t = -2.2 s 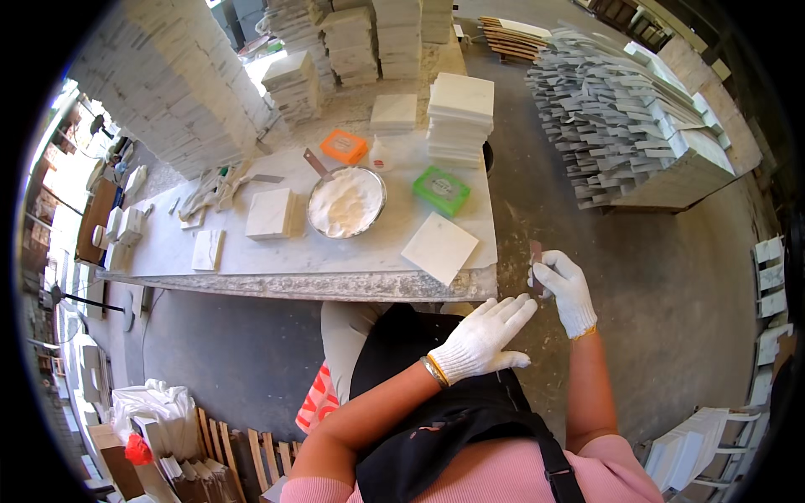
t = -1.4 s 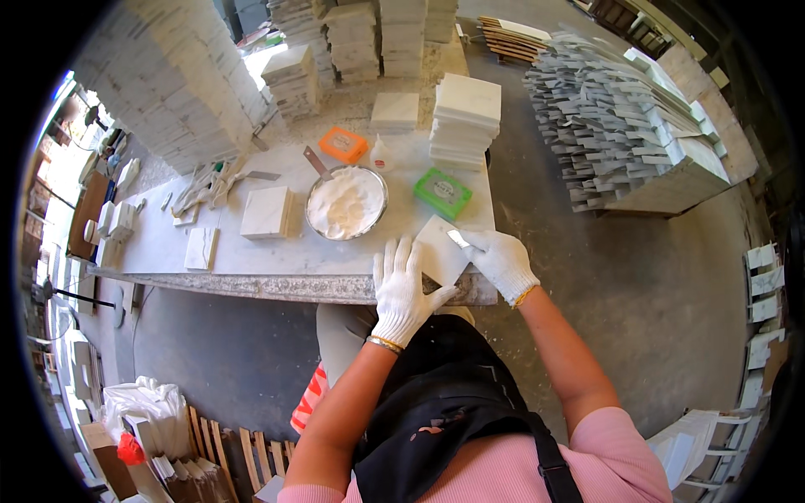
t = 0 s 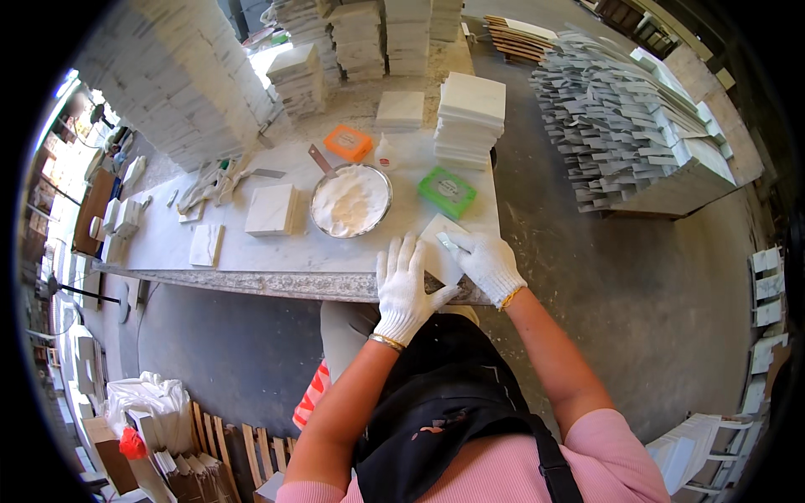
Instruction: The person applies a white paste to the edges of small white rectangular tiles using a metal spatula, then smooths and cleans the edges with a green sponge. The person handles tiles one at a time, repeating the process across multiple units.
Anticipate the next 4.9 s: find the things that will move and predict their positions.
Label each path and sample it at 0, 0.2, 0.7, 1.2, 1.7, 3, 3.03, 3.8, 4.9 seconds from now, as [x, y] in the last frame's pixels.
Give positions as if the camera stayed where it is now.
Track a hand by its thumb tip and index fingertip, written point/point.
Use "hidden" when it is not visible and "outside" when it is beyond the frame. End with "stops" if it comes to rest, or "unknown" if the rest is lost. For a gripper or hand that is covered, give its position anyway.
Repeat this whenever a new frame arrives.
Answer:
square white marble tile: [443, 249] [448, 250] [451, 250] [444, 250] [444, 250] [438, 274] [439, 276] [471, 332] [486, 352]
flat metal spatula blade: [450, 243] [476, 244] [452, 273] [506, 275] [542, 296] [470, 262] [473, 264] [528, 312] [521, 292]
left hand: [450, 289]/[421, 243] [454, 289]/[424, 241] [451, 293]/[418, 239] [514, 287]/[476, 236] [552, 316]/[545, 305] [424, 278]/[430, 280] [423, 280]/[429, 279] [450, 343]/[461, 324] [474, 367]/[479, 347]
right hand: [457, 248]/[447, 239] [479, 242]/[468, 236] [463, 279]/[452, 261] [514, 310]/[520, 264] [549, 328]/[562, 286] [482, 269]/[480, 274] [486, 270]/[483, 275] [515, 331]/[527, 286] [507, 306]/[494, 307]

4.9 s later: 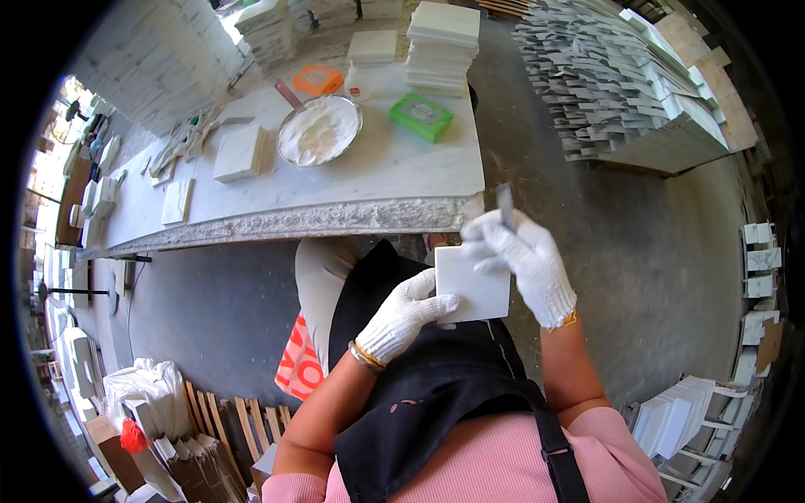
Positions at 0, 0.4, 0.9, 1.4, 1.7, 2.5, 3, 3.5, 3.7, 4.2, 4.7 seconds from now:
square white marble tile: [472, 283] [474, 282] [477, 284] [477, 284] [474, 285] [476, 272] [479, 286] [481, 273] [486, 264] [489, 259] [473, 249]
flat metal spatula blade: [506, 209] [560, 216] [524, 241] [526, 244] [521, 244] [536, 252] [527, 248] [534, 243] [541, 238] [545, 237] [530, 249]
left hand: [459, 300]/[463, 279] [457, 295]/[465, 277] [458, 298]/[466, 277] [419, 259]/[462, 274] [419, 247]/[461, 263] [438, 280]/[456, 265] [423, 253]/[459, 264] [437, 271]/[456, 261] [435, 280]/[461, 266] [434, 279]/[457, 260] [453, 272]/[454, 242]
right hand: [491, 225]/[477, 229] [549, 223]/[530, 226] [515, 257]/[499, 254] [511, 263]/[499, 263] [507, 263]/[496, 264] [537, 270]/[511, 276] [509, 266]/[497, 260] [514, 259]/[501, 255] [521, 250]/[508, 247] [525, 247]/[513, 245] [502, 260]/[494, 254]

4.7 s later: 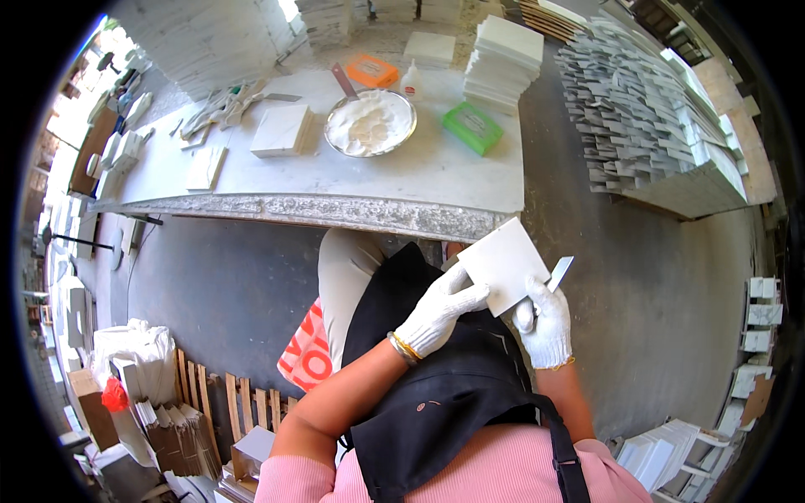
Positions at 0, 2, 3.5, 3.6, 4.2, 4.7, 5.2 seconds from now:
square white marble tile: [506, 265] [367, 195] [373, 184] [373, 184] [374, 185] stops
flat metal spatula blade: [558, 274] [395, 135] [394, 140] [400, 133] [402, 159] [390, 148] [400, 154]
left hand: [488, 285]/[488, 255] [351, 203]/[356, 189] [358, 191]/[363, 177] [359, 191]/[363, 178] [359, 192]/[364, 178] stops
right hand: [532, 280]/[523, 274] [413, 134]/[410, 123] [417, 139]/[413, 134] [420, 129]/[419, 130] [427, 166]/[421, 149] [414, 167]/[408, 148] [425, 173]/[416, 152]

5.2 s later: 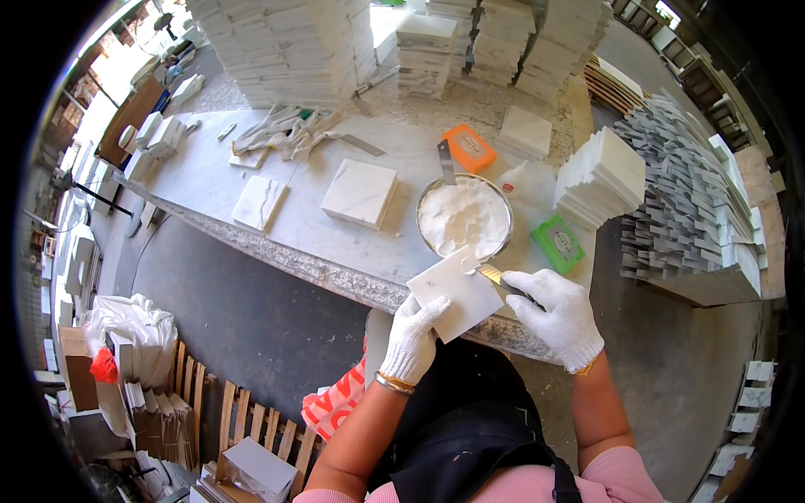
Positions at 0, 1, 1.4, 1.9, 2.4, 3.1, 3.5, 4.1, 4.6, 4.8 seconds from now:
square white marble tile: [455, 293] [470, 313] [481, 316] [498, 328] [501, 349] [505, 356] [504, 356] [504, 355] [502, 354] [497, 351]
flat metal spatula blade: [497, 277] [503, 254] stops
small white glue bottle: [512, 180] [516, 179] [550, 203] [572, 307] [571, 350] [569, 355] [568, 354] [566, 352] [570, 346] [576, 306]
left hand: [443, 300]/[444, 279] [456, 319]/[458, 297] [467, 319]/[473, 301] [487, 332]/[494, 308] [489, 355]/[494, 330] [495, 361]/[499, 337] [494, 363]/[499, 338] [494, 360]/[497, 336] [492, 359]/[495, 336] [486, 359]/[490, 332]
right hand: [514, 299]/[511, 276] [508, 191]/[510, 182] [544, 212]/[547, 205] [568, 317]/[566, 291] [565, 361]/[566, 331] [559, 364]/[561, 340] [558, 365]/[560, 341] [557, 363]/[560, 341] [563, 357]/[564, 336] [569, 320]/[570, 297]

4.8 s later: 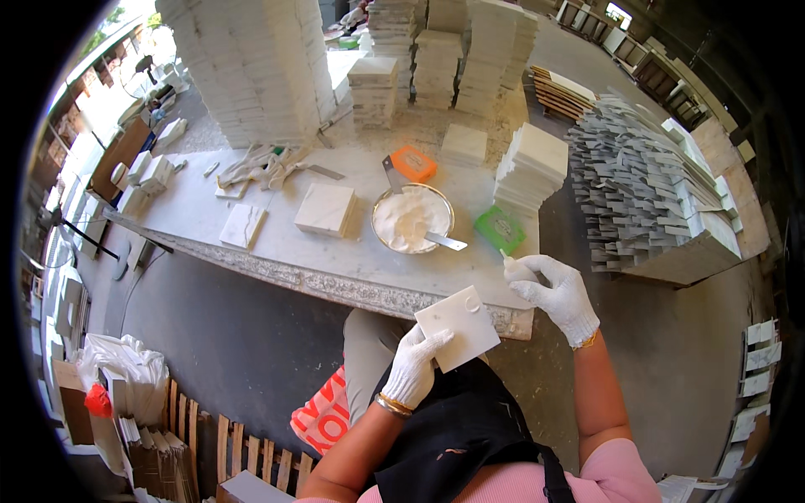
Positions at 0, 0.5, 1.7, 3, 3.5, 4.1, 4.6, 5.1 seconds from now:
square white marble tile: [458, 328] [423, 314] [403, 283] [385, 242] [501, 299] [502, 291] stops
flat metal spatula blade: [447, 241] [447, 241] [440, 234] [442, 226] [547, 292] [545, 299] [534, 281] [529, 282]
small white glue bottle: [518, 272] [464, 189] stops
left hand: [447, 334]/[450, 314] [410, 320]/[411, 299] [390, 287]/[391, 270] [379, 240]/[380, 226] [495, 296]/[497, 284] [491, 298]/[484, 257] [494, 323]/[496, 264] [495, 319]/[497, 267]
right hand: [516, 287]/[515, 269] [462, 193]/[469, 192] [444, 241]/[449, 230] [453, 233]/[451, 226] [559, 308]/[564, 287] [542, 317]/[543, 296] [536, 293]/[532, 273] [531, 296]/[527, 275]

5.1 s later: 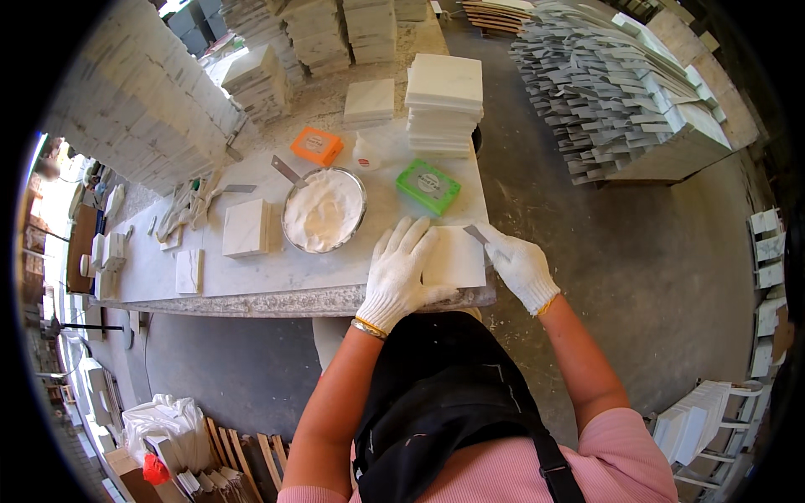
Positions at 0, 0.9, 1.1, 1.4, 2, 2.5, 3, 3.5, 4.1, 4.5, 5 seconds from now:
flat metal spatula blade: [479, 236] [474, 256] [478, 232] [474, 246] [464, 228] [461, 233] [463, 247] [463, 248] [464, 245] [522, 252] [542, 258]
right hand: [489, 248]/[478, 226] [489, 265]/[473, 248] [489, 243]/[476, 221] [490, 256]/[473, 238] [481, 238]/[463, 228] [484, 242]/[460, 227] [480, 252]/[459, 241] [483, 255]/[464, 243] [482, 254]/[465, 239] [534, 266]/[525, 245] [554, 282]/[550, 246]

